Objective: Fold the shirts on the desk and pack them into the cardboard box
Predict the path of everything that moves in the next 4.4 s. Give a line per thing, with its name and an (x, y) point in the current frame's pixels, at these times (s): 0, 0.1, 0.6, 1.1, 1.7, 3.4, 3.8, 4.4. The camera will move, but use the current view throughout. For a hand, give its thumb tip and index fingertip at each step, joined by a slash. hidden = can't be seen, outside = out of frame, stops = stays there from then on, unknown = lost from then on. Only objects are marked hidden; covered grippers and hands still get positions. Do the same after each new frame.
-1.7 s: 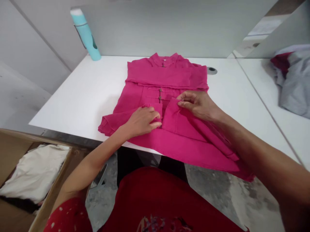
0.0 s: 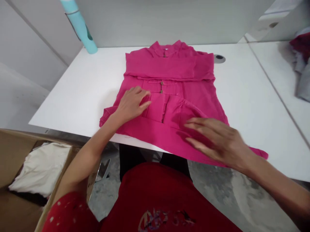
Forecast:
left hand: (148, 104)/(149, 98) (140, 117)/(141, 108) (125, 126)/(137, 116) (122, 116)/(132, 113) (106, 103)/(113, 102) (114, 97)/(113, 100) (115, 95)/(114, 98) (147, 100)/(148, 95)
right hand: (188, 140)/(181, 128) (204, 142)/(201, 127) (213, 159)/(212, 140) (216, 158)/(211, 145) (233, 164)/(240, 148) (284, 128)/(270, 124) (218, 126)/(211, 117) (216, 106)/(209, 107)

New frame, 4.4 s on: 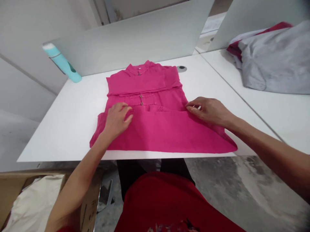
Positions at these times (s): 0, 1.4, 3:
left hand: (131, 115)/(131, 110) (150, 103)/(152, 105) (149, 105)/(149, 109)
right hand: (188, 108)/(185, 110) (165, 111)/(162, 110) (201, 116)/(202, 115)

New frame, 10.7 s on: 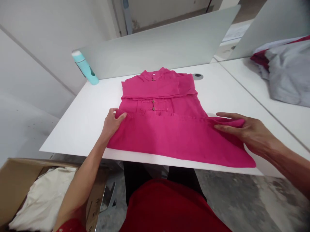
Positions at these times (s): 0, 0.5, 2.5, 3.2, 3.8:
pink shirt: (162, 115) (162, 114) (162, 104) (163, 100) (164, 99)
left hand: (125, 114)/(120, 113) (133, 115)/(131, 118) (137, 81)/(134, 82) (134, 70)/(131, 74) (139, 64)/(139, 63)
right hand: (211, 127)/(213, 117) (206, 126)/(214, 127) (178, 73)/(179, 70) (178, 63)/(180, 60) (178, 68)/(184, 65)

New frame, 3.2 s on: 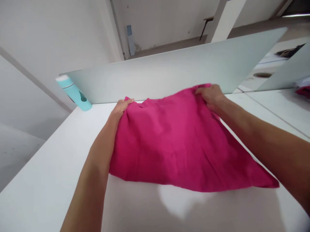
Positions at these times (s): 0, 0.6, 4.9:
left hand: (134, 98)/(131, 102) (141, 94)/(141, 92) (136, 106)/(133, 103)
right hand: (194, 94)/(197, 90) (194, 99)/(203, 97) (209, 112)/(215, 110)

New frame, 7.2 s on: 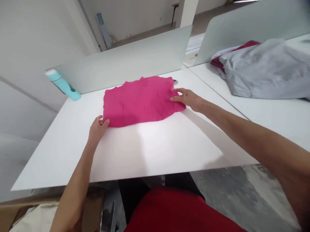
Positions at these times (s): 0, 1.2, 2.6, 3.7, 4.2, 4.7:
pink shirt: (141, 101) (158, 131) (159, 133) (140, 133) (129, 141) (125, 144)
left hand: (108, 120)/(104, 117) (110, 146)/(104, 142) (132, 108)/(137, 104) unknown
right hand: (169, 101)/(171, 92) (203, 121)/(207, 121) (184, 124)/(189, 123) (133, 116)/(136, 99) (121, 121)/(125, 115) (97, 152)/(99, 135)

